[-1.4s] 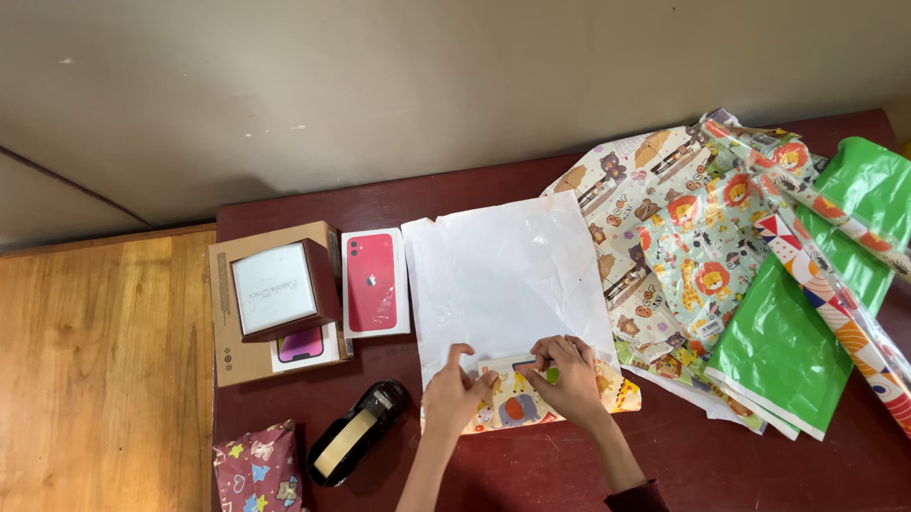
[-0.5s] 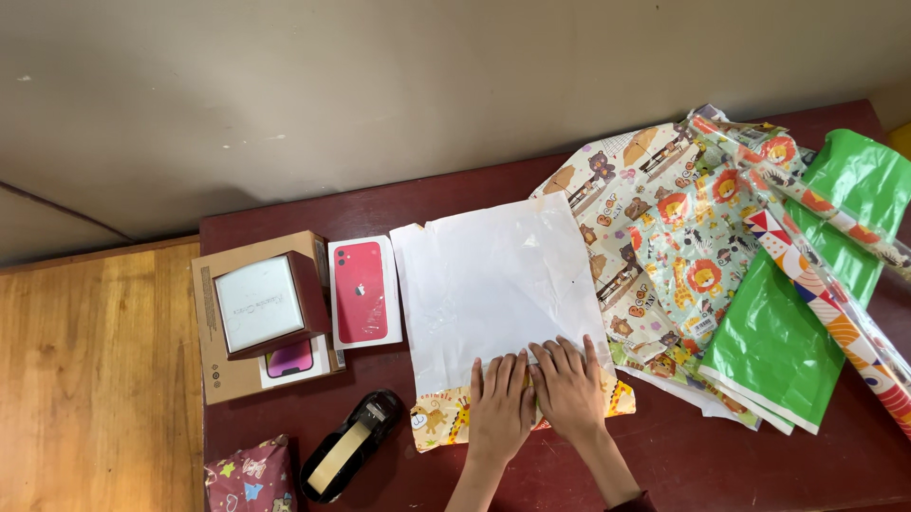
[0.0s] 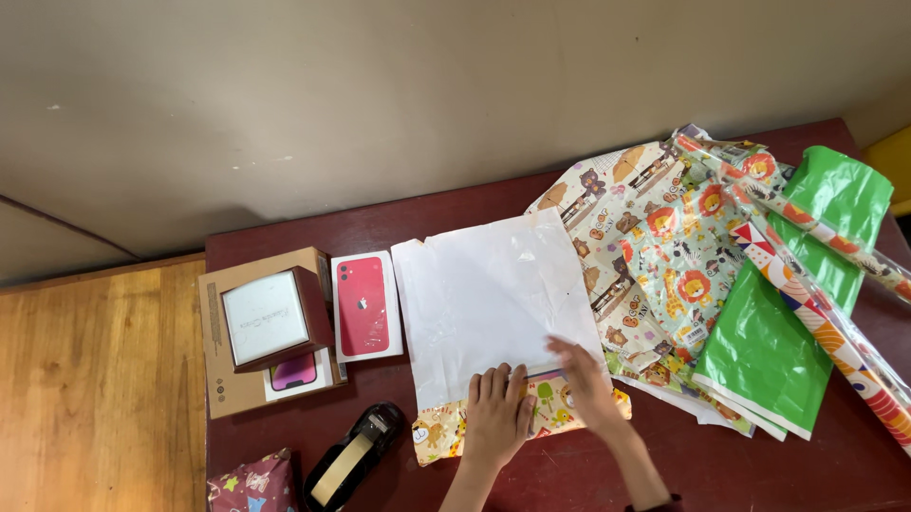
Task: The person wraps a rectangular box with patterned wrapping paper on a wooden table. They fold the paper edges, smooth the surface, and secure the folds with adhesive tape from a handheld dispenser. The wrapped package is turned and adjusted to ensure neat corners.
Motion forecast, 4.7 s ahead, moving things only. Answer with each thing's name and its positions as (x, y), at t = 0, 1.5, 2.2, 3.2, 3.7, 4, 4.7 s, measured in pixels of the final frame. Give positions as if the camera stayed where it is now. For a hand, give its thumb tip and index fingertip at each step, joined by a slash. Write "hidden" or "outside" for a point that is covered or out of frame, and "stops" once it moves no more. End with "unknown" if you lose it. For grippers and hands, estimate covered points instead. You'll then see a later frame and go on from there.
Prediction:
box in yellow animal-print wrapping paper: (510, 381) (504, 403) (497, 397) (491, 374) (493, 376) (493, 380) (491, 371)
left hand: (529, 395)/(518, 365) (473, 373)/(472, 356) (472, 376)/(477, 368) (476, 381)/(470, 360) (482, 436)/(477, 377) (480, 438)/(475, 367) (483, 431)/(474, 346)
right hand: (567, 351)/(547, 340) (523, 470)/(489, 402) (510, 469)/(480, 383) (486, 418)/(491, 377) (494, 401)/(510, 354) (554, 372)/(566, 330) (520, 408)/(507, 360)

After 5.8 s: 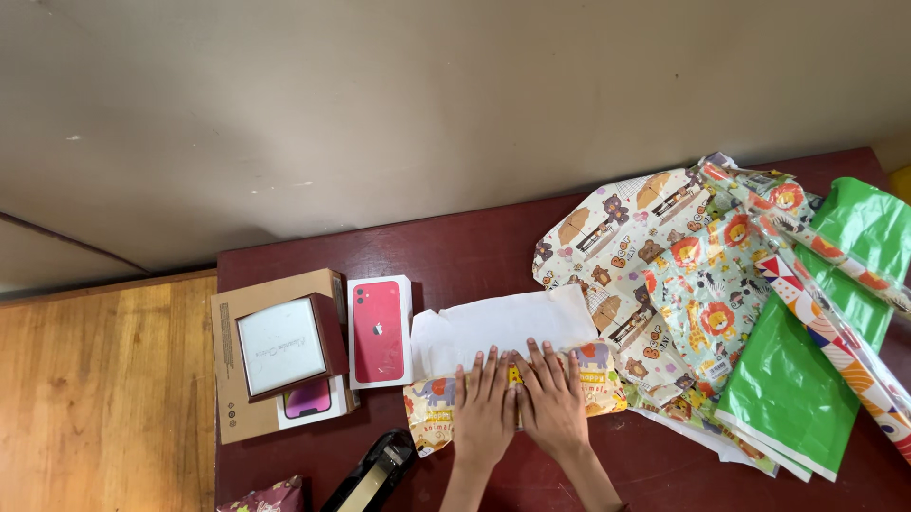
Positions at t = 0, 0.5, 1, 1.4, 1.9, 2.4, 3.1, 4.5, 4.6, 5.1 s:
box in yellow animal-print wrapping paper: (512, 381) (515, 390) (515, 403) (517, 405) (515, 409) (517, 410) (518, 403) (513, 410) (514, 404) (515, 396)
left hand: (513, 391)/(501, 355) (526, 405)/(508, 365) (436, 402)/(402, 381) (414, 406)/(405, 392) (422, 429)/(401, 409) (512, 437)/(493, 404) (535, 436)/(496, 386) (519, 443)/(493, 383) (518, 427)/(492, 369) (508, 419)/(478, 340)
right hand: (520, 388)/(521, 353) (536, 403)/(548, 363) (536, 410)/(549, 370) (540, 412)/(551, 372) (542, 416)/(550, 374) (542, 415)/(550, 373) (583, 410)/(601, 366) (544, 431)/(550, 385) (541, 418)/(551, 386) (540, 406)/(546, 330)

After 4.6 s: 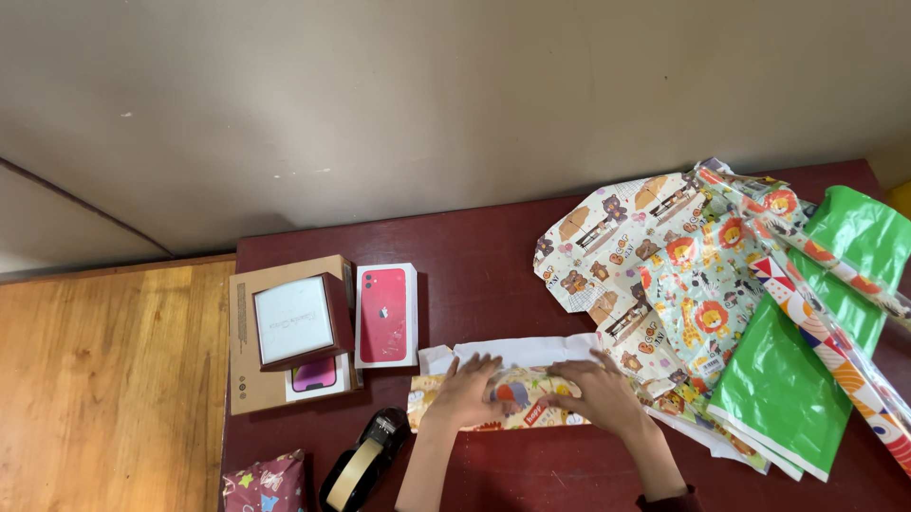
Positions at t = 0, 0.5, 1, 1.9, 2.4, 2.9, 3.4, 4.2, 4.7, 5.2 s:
left hand: (519, 414)/(495, 358) (509, 403)/(483, 330) (516, 413)/(489, 368) (517, 428)/(496, 376) (516, 426)/(518, 380) (439, 398)/(423, 389) (436, 364)/(445, 373) (463, 382)/(452, 377) (466, 403)/(463, 399) (469, 393)/(468, 398)
right hand: (541, 404)/(552, 375) (540, 392)/(550, 321) (546, 398)/(559, 366) (553, 429)/(571, 376) (547, 415)/(560, 368) (514, 403)/(512, 365) stops

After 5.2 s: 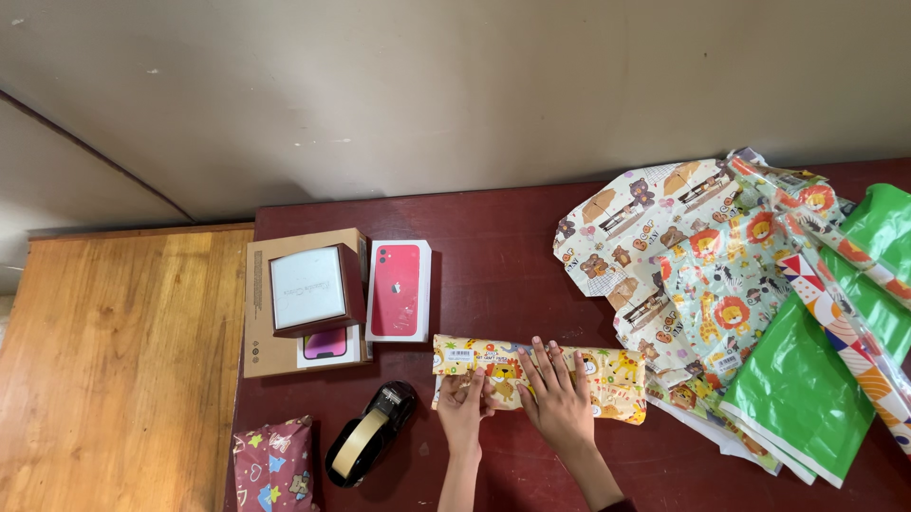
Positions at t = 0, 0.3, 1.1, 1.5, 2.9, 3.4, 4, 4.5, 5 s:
box in yellow animal-print wrapping paper: (538, 378) (537, 378) (536, 376) (532, 365) (502, 359) stops
strip of clear tape: hidden hidden hidden hidden hidden (408, 296) (411, 304) (408, 318) (485, 343)
left hand: (478, 372)/(477, 378) (477, 369)/(478, 384) (521, 406)/(514, 364) (519, 395)/(508, 357) (481, 375)/(476, 359) (415, 298)/(411, 287) (409, 307)/(409, 306) (404, 314)/(403, 312) (466, 348)/(474, 349)
right hand: (520, 385)/(521, 348) (519, 385)/(522, 348) (519, 385)/(525, 357) (526, 371)/(525, 349) (493, 367)/(481, 336) (492, 366)/(482, 335) (496, 367)/(484, 336) (498, 368)/(486, 336) (500, 379)/(498, 351)

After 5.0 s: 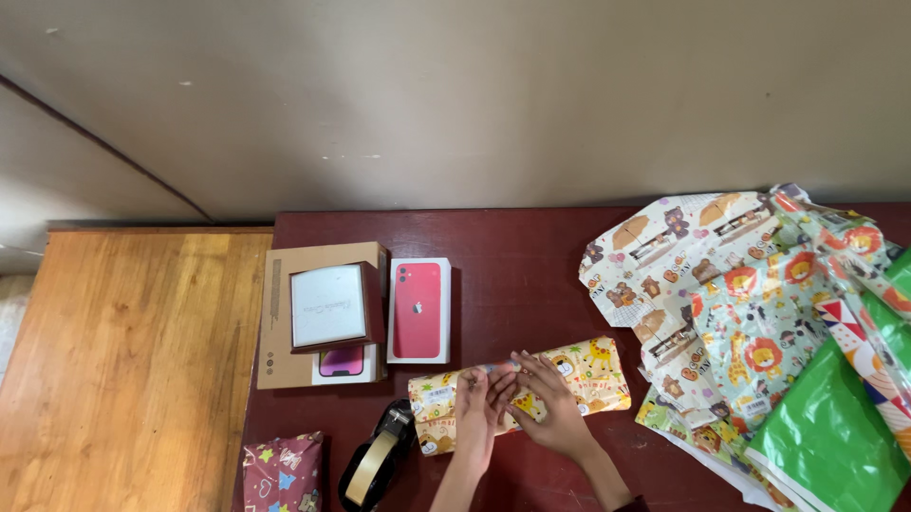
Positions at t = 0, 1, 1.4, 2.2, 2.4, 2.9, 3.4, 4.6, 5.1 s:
box in yellow animal-print wrapping paper: (518, 394) (520, 394) (520, 394) (519, 395) (518, 395) (515, 393) (519, 394) (555, 395) (562, 396)
strip of clear tape: (498, 370) (521, 379) (521, 382) (525, 390) (526, 391) (524, 389) (522, 393) hidden hidden
left hand: (479, 373)/(486, 374) (515, 401)/(502, 373) (510, 401)/(504, 381) (512, 396)/(499, 389) (512, 395)/(499, 388) (505, 397)/(487, 387) (516, 399)/(490, 393) (413, 424)/(404, 414) (401, 473)/(352, 442)
right hand: (512, 408)/(511, 379) (551, 392)/(552, 395) (551, 394)/(550, 393) (543, 396)/(552, 393) (541, 399)/(550, 395) (552, 385)/(553, 376) (566, 403)/(544, 367) (561, 397)/(566, 380) (409, 427)/(413, 398)

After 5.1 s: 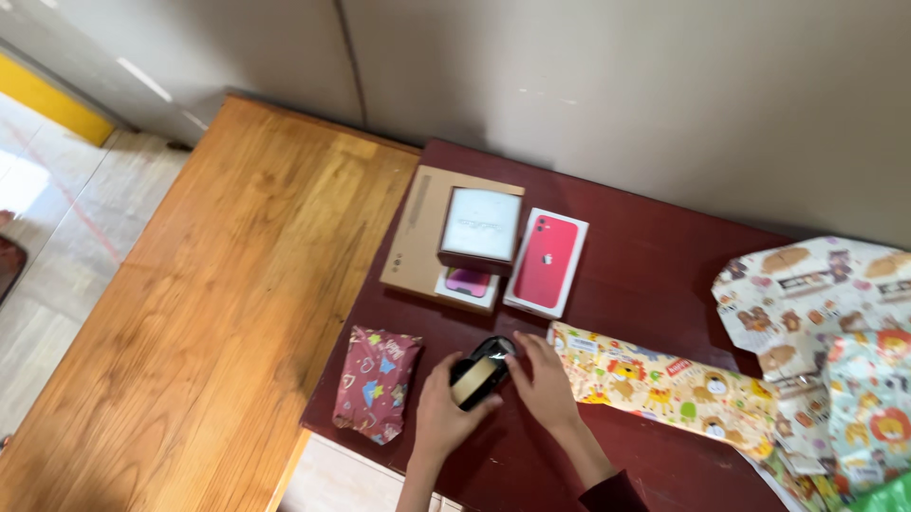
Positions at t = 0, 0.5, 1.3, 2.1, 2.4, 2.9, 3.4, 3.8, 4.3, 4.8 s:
black tape dispenser: (480, 373) (479, 375) (472, 379) (468, 375) (465, 376) (464, 375) (462, 375) (460, 374) (461, 375) (460, 389)
strip of clear tape: hidden (507, 349) (528, 357) (522, 349) (516, 357) (522, 357) (521, 354) (524, 352) (511, 349) (551, 364)
left hand: (495, 397)/(454, 354) (488, 409)/(457, 351) (475, 413)/(449, 349) (484, 370)/(475, 369) (485, 370)/(477, 370) (485, 367)/(476, 368) (485, 366)/(476, 367) (485, 366)/(474, 366) (486, 367)/(472, 349) (550, 373)/(544, 358)
right hand: (510, 360)/(519, 336) (512, 355)/(517, 354) (543, 347)/(542, 346) (508, 362)/(530, 340) (511, 362)/(519, 340) (512, 362)/(527, 335) (507, 360)/(531, 336) (512, 363)/(533, 341) (519, 346)/(517, 339) (561, 371)/(556, 355)

